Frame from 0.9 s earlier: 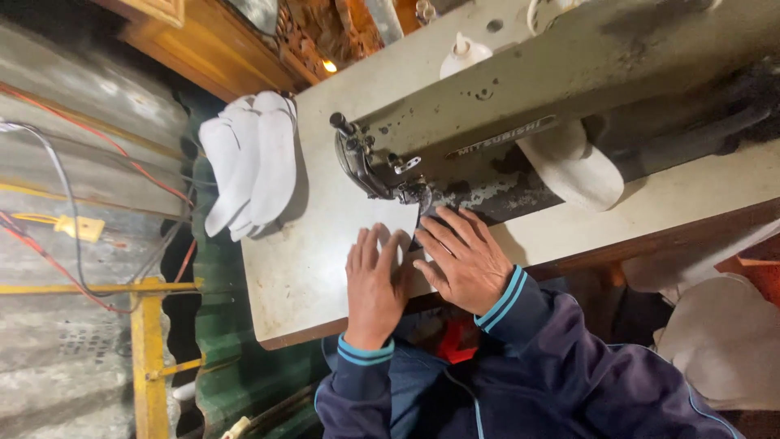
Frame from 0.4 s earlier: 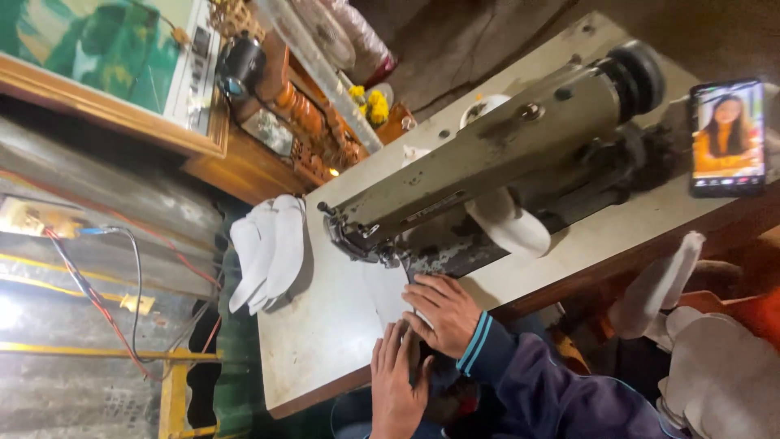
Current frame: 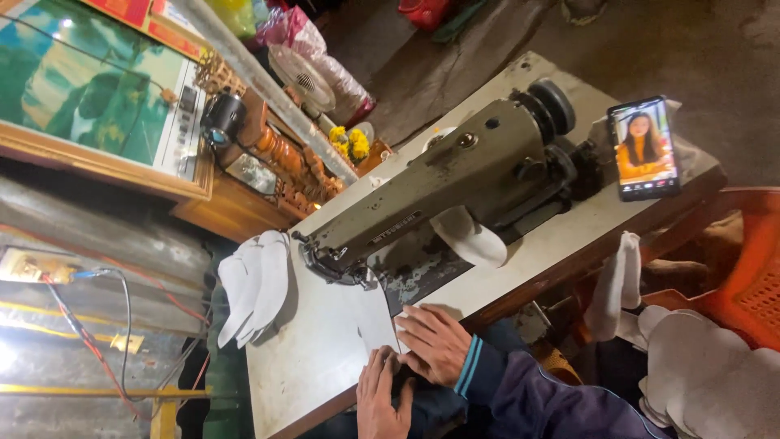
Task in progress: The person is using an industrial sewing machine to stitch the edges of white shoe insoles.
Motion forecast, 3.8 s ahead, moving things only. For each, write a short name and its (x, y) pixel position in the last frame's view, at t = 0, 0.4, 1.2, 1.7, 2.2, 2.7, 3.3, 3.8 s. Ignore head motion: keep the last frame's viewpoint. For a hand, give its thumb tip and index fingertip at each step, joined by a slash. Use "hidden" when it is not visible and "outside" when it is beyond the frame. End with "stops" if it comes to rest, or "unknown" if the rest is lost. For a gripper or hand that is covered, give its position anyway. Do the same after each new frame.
white shoe insole: (374, 313) (371, 315) (367, 305) (364, 299) (364, 297) (365, 294) (341, 231) (346, 232)
small black thread snips: hidden hidden hidden (357, 322) (348, 303) (346, 295) hidden hidden
left hand: (411, 379)/(392, 352) (400, 366)/(391, 355) unknown
right hand: (399, 357)/(399, 331) (439, 374)/(425, 346) (448, 381)/(435, 345) (443, 366)/(429, 346) (445, 364)/(432, 350) (414, 346)/(411, 330) (374, 326)/(379, 291) (374, 323)/(377, 288)

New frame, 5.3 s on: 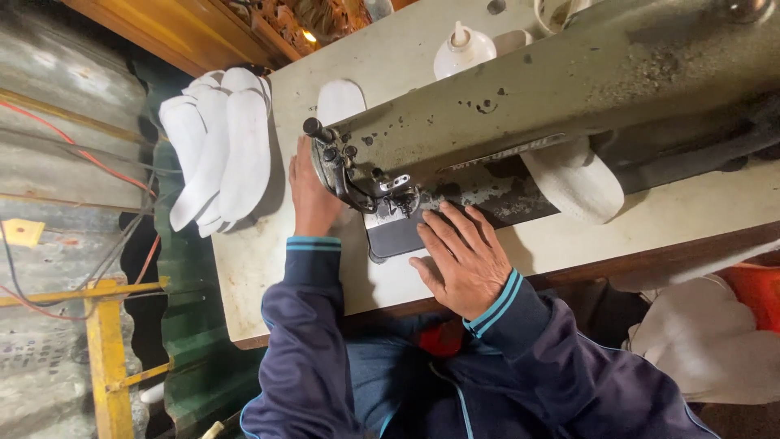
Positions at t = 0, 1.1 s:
white shoe insole: (342, 107) (344, 272)
left hand: (350, 181)/(308, 135) (398, 341)/(361, 295)
right hand: (409, 259)/(418, 228) (415, 269)/(420, 247)

